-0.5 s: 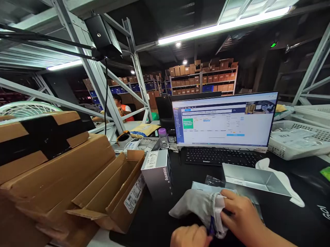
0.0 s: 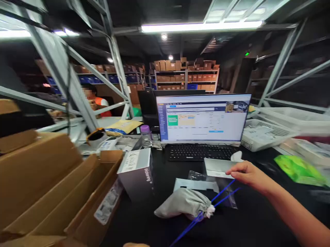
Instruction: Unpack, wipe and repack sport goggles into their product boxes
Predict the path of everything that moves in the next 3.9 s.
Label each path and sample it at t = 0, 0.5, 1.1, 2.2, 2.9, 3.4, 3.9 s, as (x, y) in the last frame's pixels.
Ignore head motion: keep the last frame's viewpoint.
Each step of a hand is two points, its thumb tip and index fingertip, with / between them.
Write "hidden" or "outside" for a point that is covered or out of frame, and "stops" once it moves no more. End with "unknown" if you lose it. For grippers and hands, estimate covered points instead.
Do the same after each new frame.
grey drawstring pouch: (185, 204) (186, 194) (194, 205) (186, 215) (207, 225) (195, 210) (206, 218)
black Wakening goggle case: hidden hidden hidden (196, 230) (208, 232) (201, 222) (212, 222)
right hand: (230, 177)/(227, 179) (241, 176)/(234, 174) (205, 230)/(185, 188) (193, 229)/(190, 207) (235, 225)/(224, 220) outside/(198, 216) (243, 239)/(233, 214)

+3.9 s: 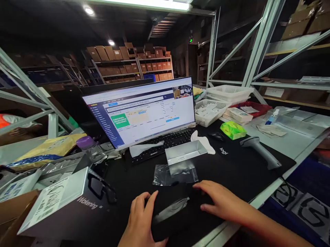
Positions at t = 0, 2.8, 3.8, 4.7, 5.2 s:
black Wakening goggle case: (176, 209) hidden (176, 179) (190, 158) (188, 158)
silver inner box tray: (186, 152) (187, 168) (179, 180) (190, 165) (188, 163)
Wakening box printed with goggles: (70, 206) (70, 206) (70, 206) (74, 207) (123, 181)
left hand: (157, 230)/(155, 193) (171, 185)/(176, 189) (164, 204)/(168, 195) (67, 210)/(30, 212) (89, 195)/(96, 191)

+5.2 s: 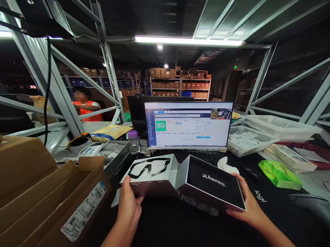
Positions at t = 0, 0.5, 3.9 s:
black Wakening goggle case: (214, 182) (211, 200) hidden
silver inner box tray: (211, 187) (212, 204) hidden
Wakening box printed with goggles: (151, 176) (157, 189) (216, 237)
grey barcode scanner: (312, 207) (312, 207) (325, 221)
left hand: (131, 174)/(134, 174) (137, 181)/(140, 180) (179, 235)/(192, 233)
right hand: (228, 207)/(232, 174) (237, 223)/(225, 179) (302, 212)/(316, 218)

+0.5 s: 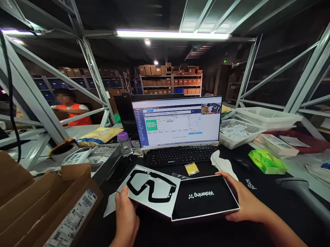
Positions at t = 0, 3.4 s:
Wakening box printed with goggles: (151, 190) (210, 230)
left hand: (127, 185)/(130, 183) (173, 234)/(183, 231)
right hand: (228, 214)/(217, 173) (286, 195)/(298, 199)

